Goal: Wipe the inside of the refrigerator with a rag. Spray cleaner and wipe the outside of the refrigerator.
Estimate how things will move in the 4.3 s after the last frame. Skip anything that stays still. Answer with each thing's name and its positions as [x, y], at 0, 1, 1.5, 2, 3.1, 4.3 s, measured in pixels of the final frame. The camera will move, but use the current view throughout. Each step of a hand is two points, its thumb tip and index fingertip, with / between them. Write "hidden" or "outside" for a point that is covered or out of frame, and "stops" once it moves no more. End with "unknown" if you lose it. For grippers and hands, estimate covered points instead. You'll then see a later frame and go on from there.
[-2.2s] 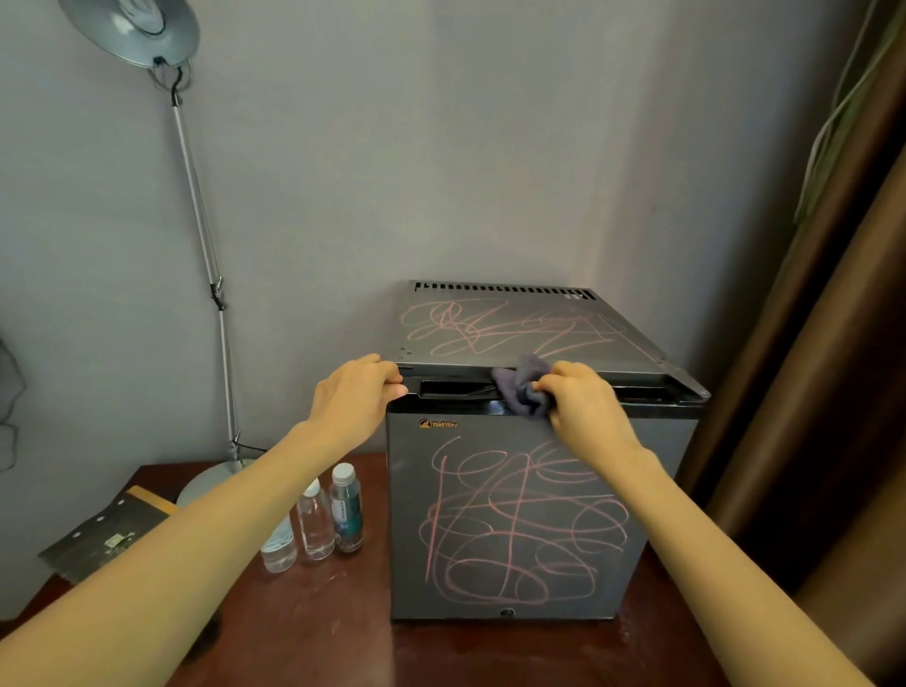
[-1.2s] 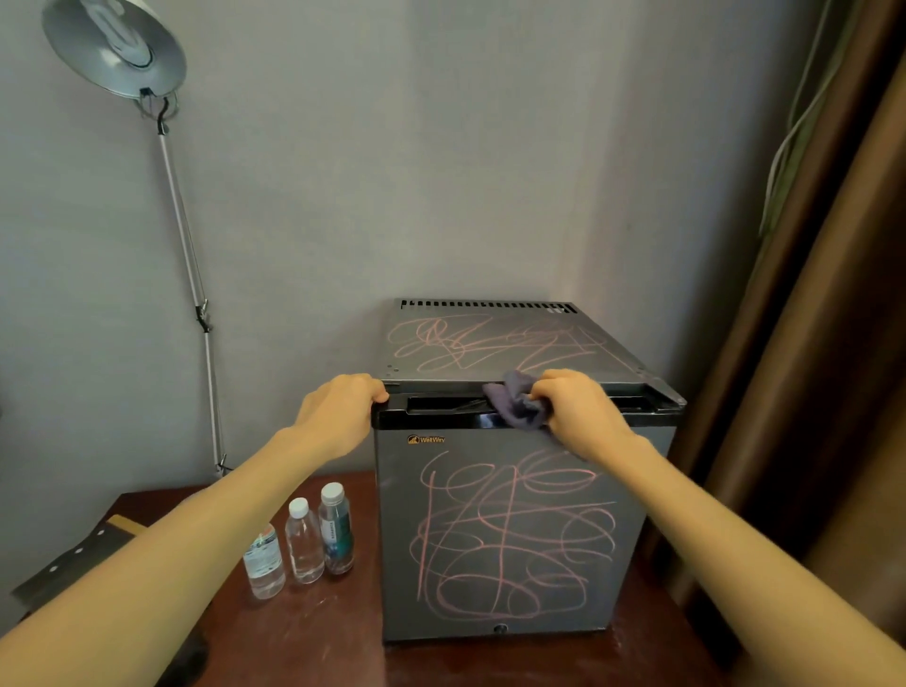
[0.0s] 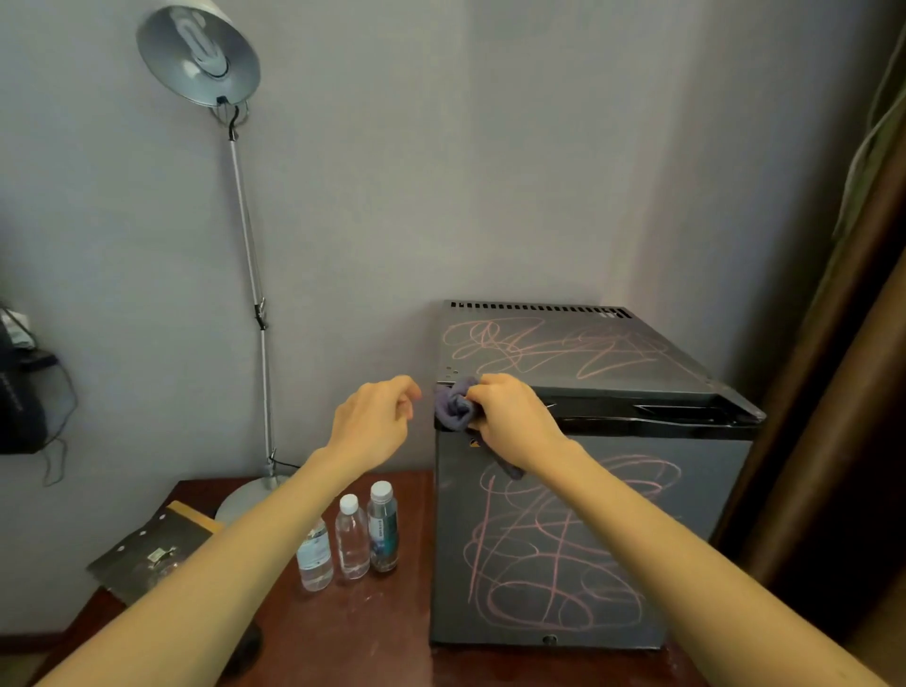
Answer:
purple-gray rag: [454, 405] [410, 413] [523, 408] [613, 409] [318, 522] [335, 650]
dark spray bottle with black trigger: [243, 649] [243, 649] [243, 649] [243, 649] [243, 649] [223, 615]
left hand: [392, 410]/[417, 396] [382, 402]/[399, 397] [427, 422]/[446, 412] [409, 437]/[437, 398] [175, 552]/[203, 528] [237, 597]/[224, 571]
right hand: [474, 415]/[471, 406] [425, 398]/[421, 396] [558, 426]/[545, 420] [655, 423]/[637, 419] [336, 534]/[331, 521] [355, 683]/[330, 663]

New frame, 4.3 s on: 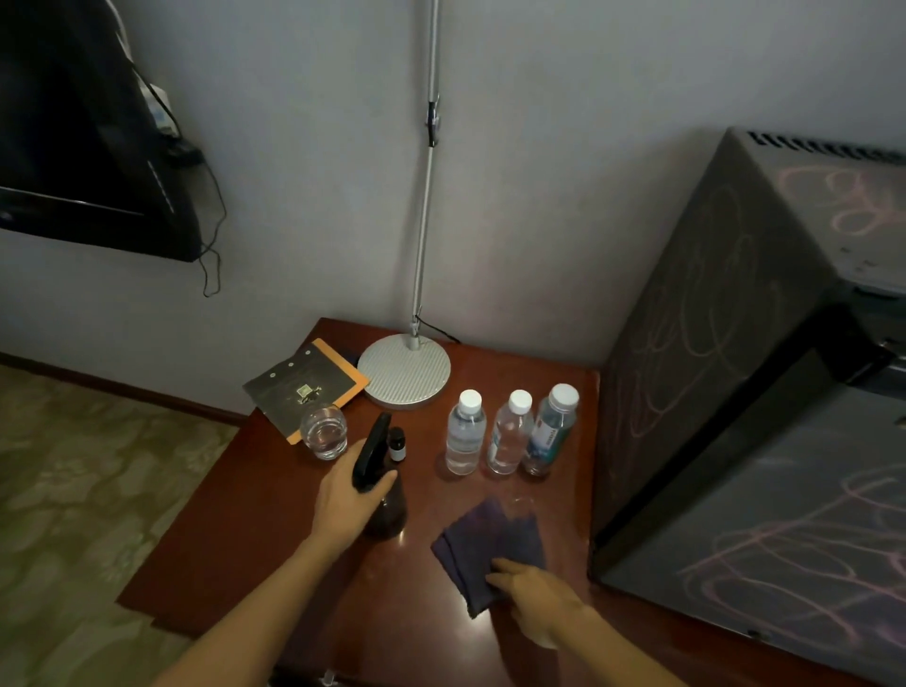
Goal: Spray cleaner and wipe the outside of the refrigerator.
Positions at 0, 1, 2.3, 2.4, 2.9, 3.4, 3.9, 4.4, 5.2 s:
purple-gray rag: [488, 550] [505, 565] stops
dark spray bottle with black trigger: [379, 484] [470, 520] outside outside outside outside outside outside outside
left hand: [396, 475]/[382, 442] [510, 495]/[514, 451] outside outside outside outside outside outside [656, 685]/[610, 633]
right hand: [512, 595]/[481, 560] [600, 592]/[567, 541] outside outside outside outside outside outside outside

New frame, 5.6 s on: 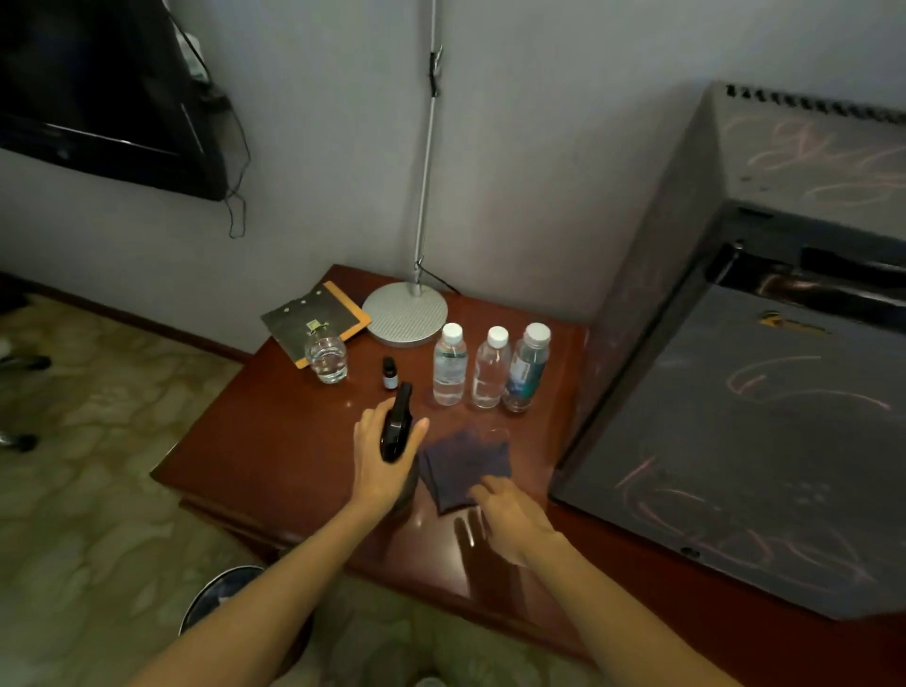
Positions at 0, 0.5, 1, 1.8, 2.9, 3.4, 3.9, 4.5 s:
purple-gray rag: [464, 466] [454, 459] [484, 483] outside [836, 377] [866, 340] outside [747, 304]
dark spray bottle with black trigger: [398, 453] [395, 398] [394, 409] [417, 423] stops
left hand: [424, 419]/[405, 408] [414, 377]/[399, 365] [419, 439]/[370, 409] [726, 345]/[749, 320] [760, 247]/[750, 255] [759, 247]/[753, 253] [759, 247]/[758, 249] [781, 234]/[770, 241]
right hand: [490, 518]/[473, 487] [456, 477]/[444, 444] [504, 496]/[486, 484] outside [767, 373]/[866, 361] [819, 347]/[875, 330] outside [687, 292]/[751, 280]

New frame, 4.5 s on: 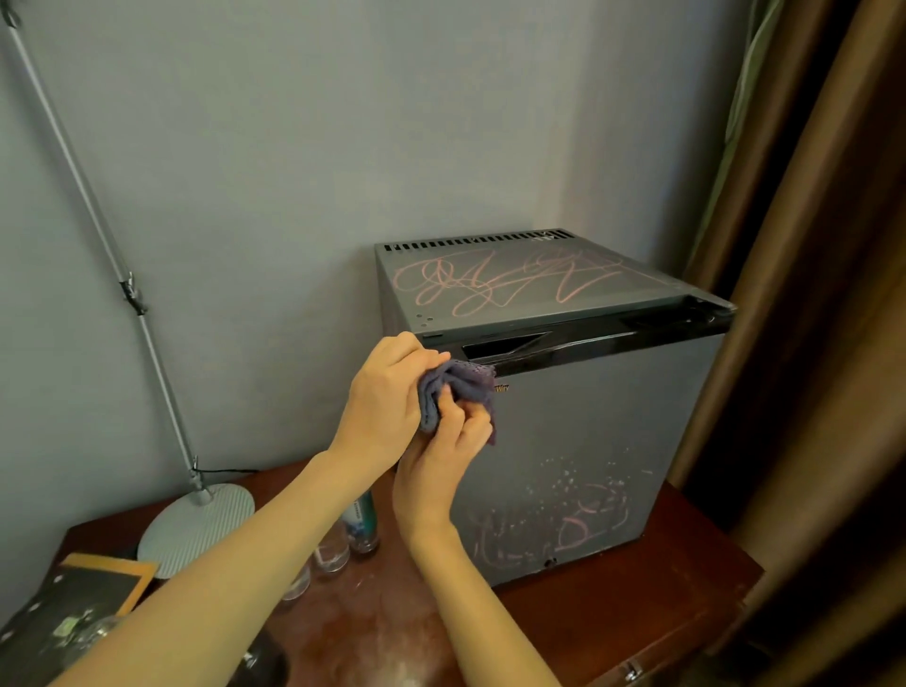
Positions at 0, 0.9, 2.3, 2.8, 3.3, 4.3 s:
purple-gray rag: [456, 391] [612, 437] [572, 482] [682, 453] [503, 510] [603, 525]
left hand: [440, 357]/[443, 354] [434, 362]/[436, 356] [431, 375]/[435, 351] [429, 418]/[418, 379] [437, 472]/[429, 482] [438, 517]/[434, 522]
right hand: [421, 401]/[449, 377] [607, 467]/[612, 434] [562, 511]/[573, 475] [667, 486]/[678, 456] [494, 540]/[497, 509] [602, 556]/[600, 531]

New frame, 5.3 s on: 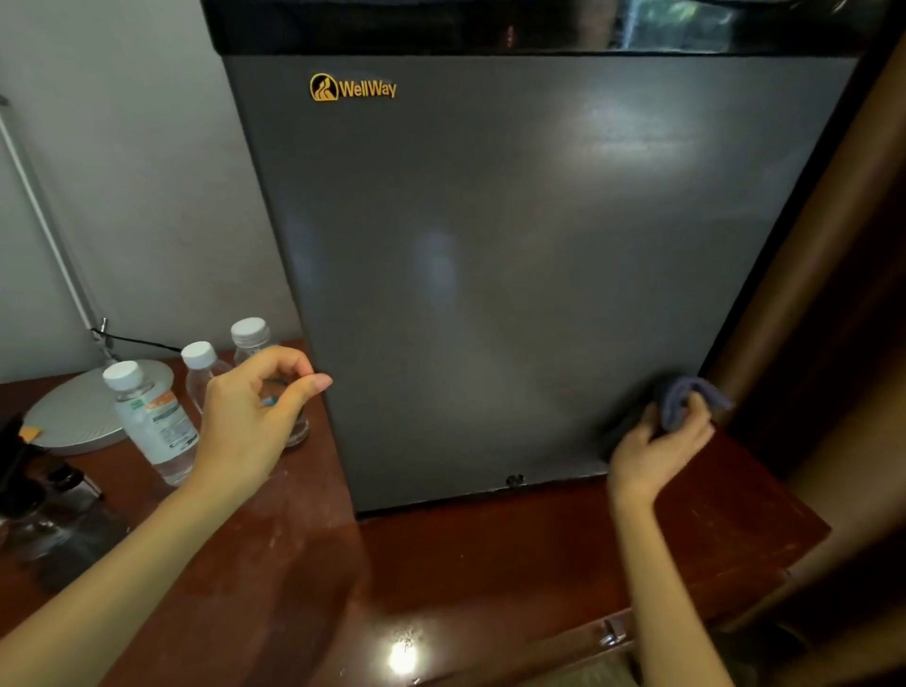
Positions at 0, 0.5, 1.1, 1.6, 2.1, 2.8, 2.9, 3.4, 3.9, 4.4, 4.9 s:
purple-gray rag: [685, 401] [391, 392] [642, 405] [456, 481] [602, 470] [499, 443] [588, 414] [443, 367] [276, 131] [356, 490] [317, 358]
left hand: [322, 373]/[316, 374] [318, 375]/[316, 374] [324, 375]/[315, 378] [324, 374]/[313, 379] [326, 374]/[315, 378] [321, 378]/[309, 383] [311, 372]/[301, 377] [262, 364]/[269, 362] [181, 268]/[185, 268] [210, 311]/[214, 312] [194, 227]/[203, 230]
right hand: [648, 414]/[674, 392] [371, 415]/[364, 379] [610, 438]/[634, 401] [438, 530]/[449, 478] [576, 504]/[594, 475] [480, 453]/[500, 432] [575, 433]/[597, 407] [424, 419]/[434, 349] [268, 165]/[237, 115] [348, 537]/[340, 497] [322, 413]/[294, 386]

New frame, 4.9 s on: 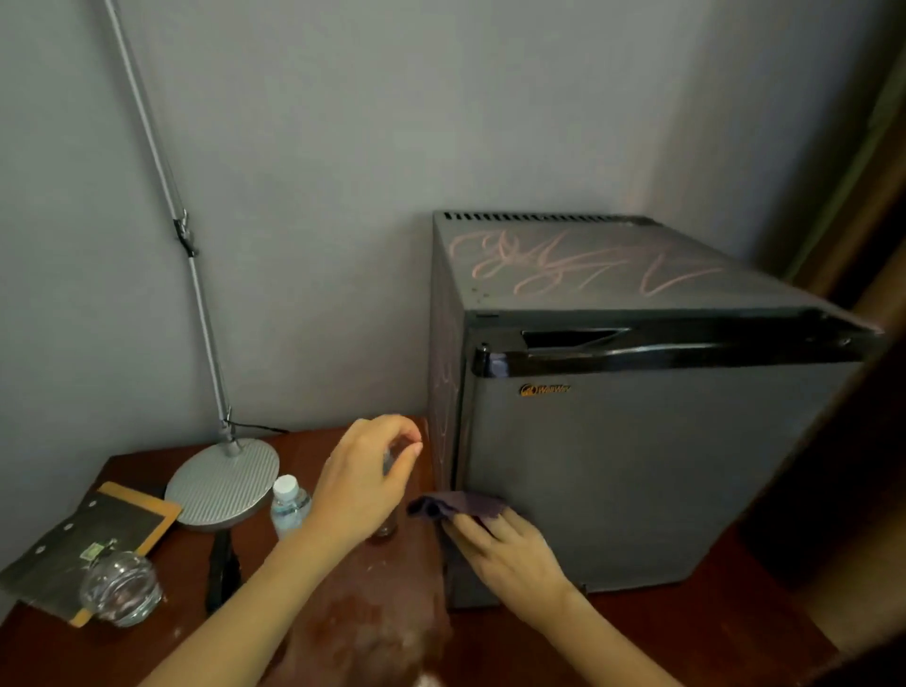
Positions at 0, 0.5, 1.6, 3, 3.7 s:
purple-gray rag: [459, 507] [640, 266] [709, 322] [825, 389] [875, 303]
left hand: [417, 445]/[421, 446] [447, 322]/[461, 319] [668, 310]/[678, 311] [755, 342]/[766, 347] [748, 342]/[759, 350]
right hand: [468, 556]/[441, 528] [669, 306]/[643, 270] [722, 359]/[695, 322] [826, 397]/[819, 360] [879, 344]/[876, 297]

